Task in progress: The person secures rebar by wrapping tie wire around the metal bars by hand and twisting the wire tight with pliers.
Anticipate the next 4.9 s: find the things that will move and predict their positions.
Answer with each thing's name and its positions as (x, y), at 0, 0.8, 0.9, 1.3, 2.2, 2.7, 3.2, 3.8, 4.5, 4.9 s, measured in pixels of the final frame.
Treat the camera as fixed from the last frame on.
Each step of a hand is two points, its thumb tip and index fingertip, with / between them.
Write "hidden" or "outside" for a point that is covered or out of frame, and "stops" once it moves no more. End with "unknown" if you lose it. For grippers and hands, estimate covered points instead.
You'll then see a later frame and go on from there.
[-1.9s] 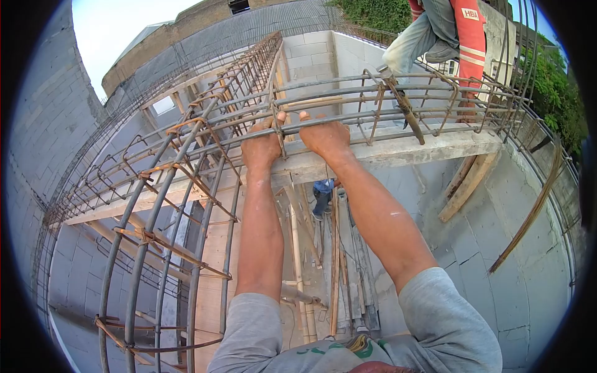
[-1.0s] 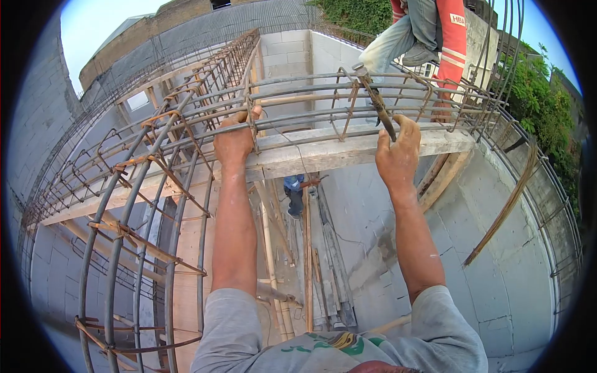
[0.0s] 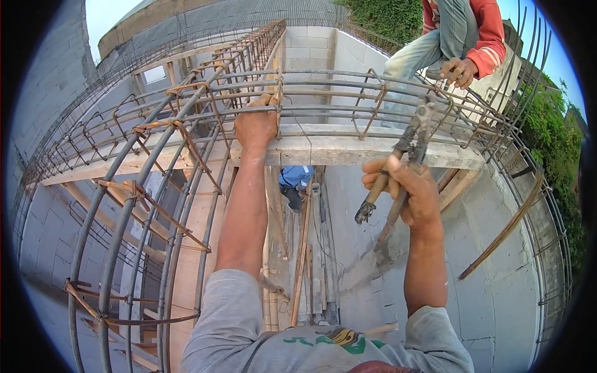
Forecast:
long-handled metal pliers: (403, 159) (330, 127) (327, 126) (326, 127) (311, 148) (311, 154) (321, 153) (324, 136) (329, 136) (329, 144)
thin tie wire: (308, 142) (307, 141) (308, 142) (303, 137) (295, 137) (302, 179) (347, 228) (385, 237) (376, 233) (371, 231)
left hand: (282, 99)/(270, 103) (278, 94)/(270, 101) (278, 93)/(269, 103) (279, 93)/(268, 103) (273, 96)/(267, 101) (292, 133)/(276, 139) (307, 131)/(329, 139) (323, 122)/(332, 137) (321, 118)/(332, 129) (307, 120)/(328, 125)
right hand: (393, 158)/(381, 177) (335, 147)/(337, 135) (329, 143)/(334, 129) (319, 141)/(328, 127) (305, 144)/(316, 133) (303, 152)/(315, 155) (335, 138)/(311, 167) (331, 172)/(338, 173) (340, 176)/(355, 161) (335, 160)/(330, 176)

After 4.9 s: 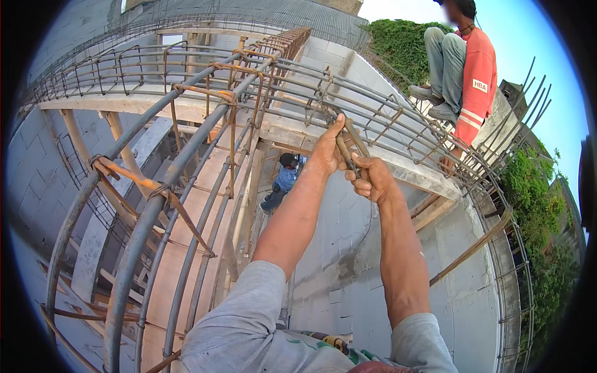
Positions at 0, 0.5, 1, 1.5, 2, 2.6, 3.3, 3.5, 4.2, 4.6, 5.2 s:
long-handled metal pliers: (347, 142) (346, 132) (343, 142) (351, 138) (344, 140) (351, 137) (349, 134) (343, 134) (339, 131) (349, 131) (346, 133)
thin tie wire: (370, 214) (367, 216) (364, 217) (357, 213) (350, 209) hidden hidden hidden hidden hidden (375, 204)
left hand: (341, 116)/(352, 125) (352, 119)/(353, 126) (337, 117)/(348, 119) (348, 118)/(354, 121) (338, 112)/(349, 121) (344, 119)/(349, 132) (329, 131)/(337, 143) (332, 126)/(343, 135) (321, 112)/(340, 122) (325, 118)/(343, 132) (324, 132)/(342, 144)
right hand: (355, 152)/(348, 163) (352, 162)/(365, 154) (346, 154)/(339, 164) (358, 158)/(370, 145) (344, 155)/(341, 164) (359, 162)/(366, 144) (351, 152)/(361, 153) (346, 152)/(355, 148) (340, 145)/(358, 137) (356, 151)/(365, 141) (351, 151)/(355, 150)

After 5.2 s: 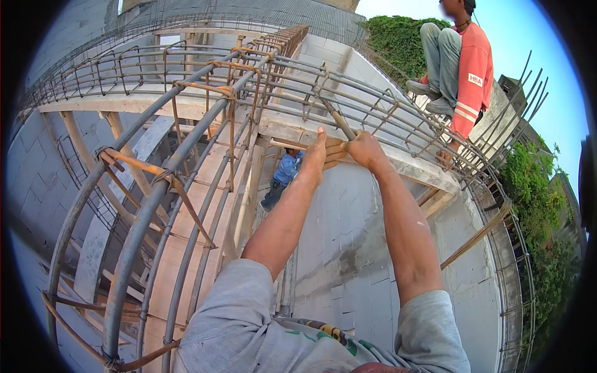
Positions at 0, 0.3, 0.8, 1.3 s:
thin tie wire: (373, 196) (347, 200) (347, 221) hidden
left hand: (321, 126)/(339, 138) (332, 109)/(341, 124) (339, 110)/(345, 119) (333, 109)/(341, 124)
right hand: (349, 144)/(353, 144) (336, 138)/(327, 148) (337, 162)/(360, 135) (341, 148)/(351, 140)

